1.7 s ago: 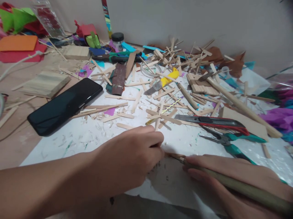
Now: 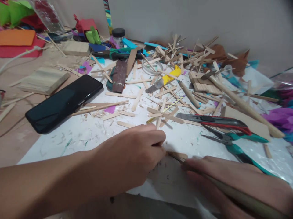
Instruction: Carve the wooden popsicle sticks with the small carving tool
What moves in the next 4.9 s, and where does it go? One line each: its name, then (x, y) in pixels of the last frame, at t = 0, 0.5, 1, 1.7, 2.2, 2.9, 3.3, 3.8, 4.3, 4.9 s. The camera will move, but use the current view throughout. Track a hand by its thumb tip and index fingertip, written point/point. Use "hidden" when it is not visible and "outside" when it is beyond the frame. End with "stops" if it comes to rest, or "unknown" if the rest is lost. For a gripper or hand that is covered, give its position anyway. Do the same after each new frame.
wooden-handled carving tool: hidden hidden (249, 194) (235, 146) (212, 128) (195, 137) (167, 138) (221, 133) (215, 138) (215, 140)
wooden popsicle stick: (171, 154) (171, 154) (173, 154) (171, 156) (171, 157) (163, 154) (166, 156) (170, 158) stops
left hand: (156, 155)/(152, 165) (158, 157)/(154, 164) (155, 155)/(153, 163) (155, 147)/(161, 161) (155, 147)/(157, 161) (150, 147)/(155, 161) (158, 151)/(157, 167) (155, 149)/(160, 161) stops

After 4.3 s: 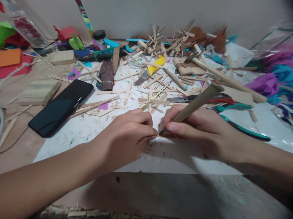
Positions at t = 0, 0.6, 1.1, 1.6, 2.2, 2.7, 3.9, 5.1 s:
wooden-handled carving tool: (191, 108) (191, 108) (189, 108) (184, 111) (180, 104) (187, 102) (195, 114) (191, 114)
wooden popsicle stick: (163, 135) (162, 135) (162, 135) (158, 134) (166, 139) (176, 128) (161, 142) (162, 141)
left hand: (148, 131)/(155, 141) (148, 132)/(154, 142) (148, 132)/(154, 141) (149, 132)/(151, 143) (153, 132)/(154, 139) (154, 122)/(158, 131) (149, 131)/(151, 142) (152, 132)/(149, 141)
right hand: (163, 126)/(164, 133) (161, 128)/(163, 136) (162, 127)/(165, 135) (158, 132)/(162, 140) (159, 126)/(168, 132) (176, 106)/(173, 119) (167, 130)/(168, 137) (163, 132)/(165, 138)

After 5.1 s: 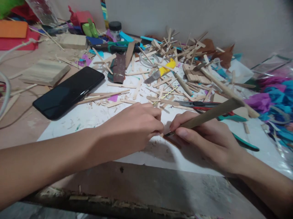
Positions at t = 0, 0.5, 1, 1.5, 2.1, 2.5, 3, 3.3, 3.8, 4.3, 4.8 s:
wooden-handled carving tool: (204, 117) (199, 117) (202, 106) (206, 105) (211, 119) (211, 121) (209, 118) (210, 120) (209, 121) (204, 120) (202, 108)
wooden popsicle stick: (168, 139) (169, 140) (191, 136) (197, 140) (170, 141) (171, 141) (170, 141) (170, 141) (170, 140) (169, 139) (173, 139)
left hand: (159, 130)/(154, 138) (159, 130)/(158, 137) (169, 127)/(168, 133) (175, 131)/(169, 136) (160, 130)/(161, 141) (161, 132)/(163, 139) (160, 131)/(163, 140) (160, 131)/(163, 139) (161, 130)/(163, 139) (160, 130)/(163, 139) (168, 130)/(168, 137)
right hand: (174, 130)/(174, 137) (170, 130)/(171, 139) (193, 110)/(187, 118) (202, 111)/(190, 119) (181, 130)/(176, 132) (176, 135)/(174, 138) (181, 132)/(175, 134) (178, 134)/(175, 138) (175, 134)/(173, 140) (172, 133)/(170, 137) (181, 122)/(177, 127)

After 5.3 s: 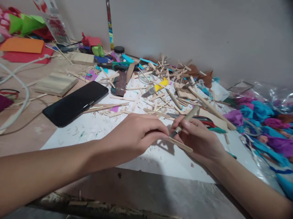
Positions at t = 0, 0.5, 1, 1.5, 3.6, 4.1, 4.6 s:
wooden-handled carving tool: (187, 119) (224, 122) (203, 134) (204, 139) hidden (209, 143) (222, 147)
wooden popsicle stick: (176, 142) (162, 152) (164, 151) stops
left hand: (165, 134)/(167, 141) (154, 143)/(151, 150) (149, 142)/(154, 153) (155, 144)/(153, 156) (153, 148)/(148, 157) (155, 145)/(156, 156) (154, 146)/(153, 155)
right hand: (178, 122)/(174, 129) (187, 128)/(190, 133) (175, 139)/(180, 148) (169, 142)/(173, 148) unknown

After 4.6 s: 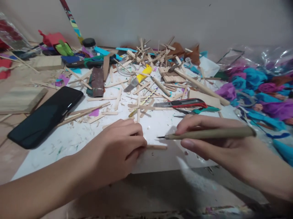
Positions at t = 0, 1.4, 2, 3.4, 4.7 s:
wooden-handled carving tool: (208, 134) (170, 120) (169, 118) (175, 122) (197, 151)
left hand: (142, 144)/(143, 153) (141, 142)/(145, 150) (142, 141)/(145, 153) (136, 141)/(143, 154) (136, 141)/(142, 154)
right hand: (176, 137)/(179, 140) (155, 135)/(159, 140) (160, 123)/(162, 131) (157, 135)/(164, 139) (169, 152)/(168, 158)

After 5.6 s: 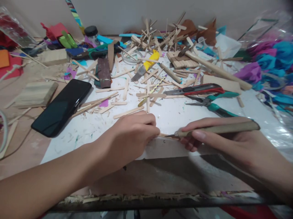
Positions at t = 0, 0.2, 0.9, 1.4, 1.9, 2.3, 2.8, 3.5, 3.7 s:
wooden-handled carving tool: (215, 130) (217, 128) (214, 128) (201, 116) (193, 115) (192, 114) (187, 113) (206, 120) (201, 121)
right hand: (187, 130)/(183, 136) (184, 128)/(182, 138) (186, 132)/(181, 133) (184, 123)/(178, 128) (179, 121)/(177, 124) (176, 123)/(174, 126) (179, 118)/(177, 121) (181, 131)/(179, 131) (189, 131)/(181, 130)

